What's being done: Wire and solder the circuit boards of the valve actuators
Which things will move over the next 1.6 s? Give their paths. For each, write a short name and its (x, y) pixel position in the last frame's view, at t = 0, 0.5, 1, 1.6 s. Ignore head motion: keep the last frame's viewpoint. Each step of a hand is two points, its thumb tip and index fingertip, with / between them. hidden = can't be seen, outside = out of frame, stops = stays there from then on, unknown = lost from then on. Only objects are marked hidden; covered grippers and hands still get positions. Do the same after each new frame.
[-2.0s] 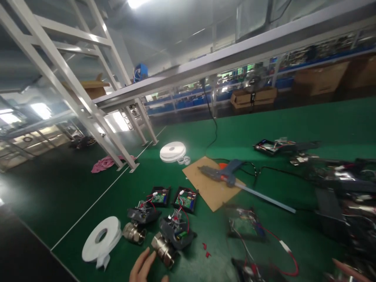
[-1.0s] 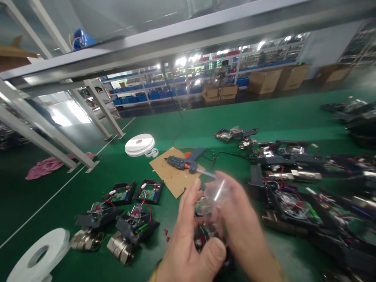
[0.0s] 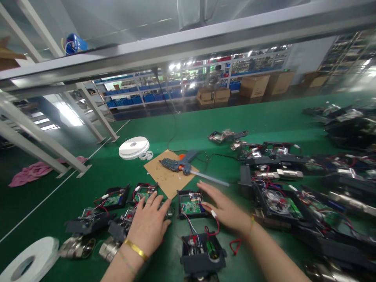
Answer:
clear plastic cover: (167, 211) (162, 210) (156, 209) (156, 209)
black actuator lid with green circuit board: (192, 204) (200, 213) (202, 210) (198, 200)
left hand: (164, 216)/(171, 199) (183, 201)/(185, 199) (190, 199)/(194, 198) (192, 198)/(193, 187)
right hand: (202, 203)/(196, 187) (221, 220)/(214, 209) (204, 196)/(199, 190) (203, 191)/(201, 194)

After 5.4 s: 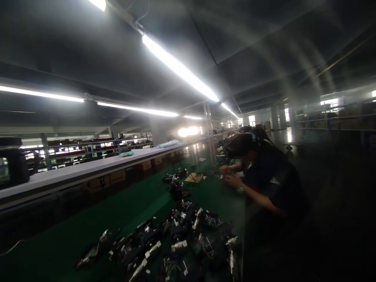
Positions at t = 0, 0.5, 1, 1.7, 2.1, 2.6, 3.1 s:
right hand: (163, 229)/(163, 218) (142, 266)/(142, 258) outside outside outside outside outside

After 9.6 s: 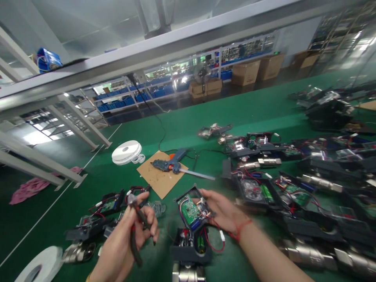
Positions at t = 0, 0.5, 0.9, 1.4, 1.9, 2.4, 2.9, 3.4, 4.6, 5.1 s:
cutting pliers with dark handles: (136, 218) (179, 202) (172, 203) (180, 208) (182, 206) (186, 203) (187, 203) (186, 207) (185, 206) (181, 205)
left hand: (137, 208)/(148, 198) (171, 208)/(177, 199) (168, 211)/(180, 195) (176, 214)/(181, 200) (177, 215)/(182, 199) (183, 211)/(185, 199) (183, 209)/(186, 197) (187, 207)/(190, 197) (185, 209)/(188, 198) (185, 204)/(188, 195)
right hand: (199, 190)/(191, 197) (202, 192)/(190, 184) (202, 189)/(192, 180) (203, 191)/(193, 181) (201, 195)/(194, 182) (204, 193)/(197, 181) stops

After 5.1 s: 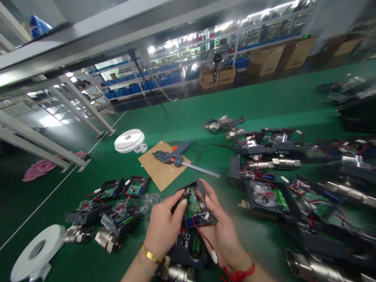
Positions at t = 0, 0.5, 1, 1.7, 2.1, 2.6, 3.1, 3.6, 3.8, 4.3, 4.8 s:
black actuator lid with green circuit board: (197, 204) (197, 206) (198, 209) (196, 211) (195, 211) (198, 210) (195, 211) (197, 212) (198, 210) (198, 212) (199, 208)
cutting pliers with dark handles: (179, 202) (189, 201) (187, 206) (185, 213) (187, 213) (185, 211) (187, 212) (179, 213) (177, 212) (171, 213) (162, 221)
left hand: (184, 201)/(188, 192) (182, 201)/(187, 196) (184, 202)/(188, 198) (180, 210)/(186, 204) (182, 209)/(185, 201) (183, 207)/(186, 203) (188, 208)/(187, 201) (181, 206)/(182, 212) (180, 206)/(181, 213) (177, 207)/(178, 215) (169, 202)/(169, 213)
right hand: (206, 195)/(201, 180) (205, 197)/(200, 182) (204, 199)/(196, 183) (201, 205)/(191, 188) (201, 204)/(191, 186) (206, 203)/(195, 187) (201, 206)/(194, 190) (204, 204)/(193, 189) (204, 203)/(193, 189) (202, 204)/(191, 189) (206, 198)/(197, 185)

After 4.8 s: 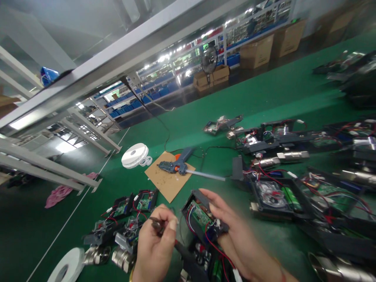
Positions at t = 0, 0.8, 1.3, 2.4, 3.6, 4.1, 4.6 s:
black actuator lid with green circuit board: (203, 218) (199, 220) (201, 216) (202, 217) (197, 240) (197, 235) (201, 235)
cutting pliers with dark handles: (167, 235) (144, 254) (137, 238) (181, 224) (191, 259) (193, 257) (185, 251)
left hand: (172, 215)/(174, 226) (159, 249)/(150, 253) (129, 225)/(152, 217) (182, 229)/(183, 205) (194, 260)/(208, 263) (198, 261)/(212, 259) (196, 253)/(206, 237)
right hand: (209, 207)/(199, 194) (209, 202)/(198, 191) (211, 200)/(201, 189) (212, 203)/(202, 187) (213, 279)/(198, 212) (200, 254)/(202, 215) (203, 250)/(204, 217)

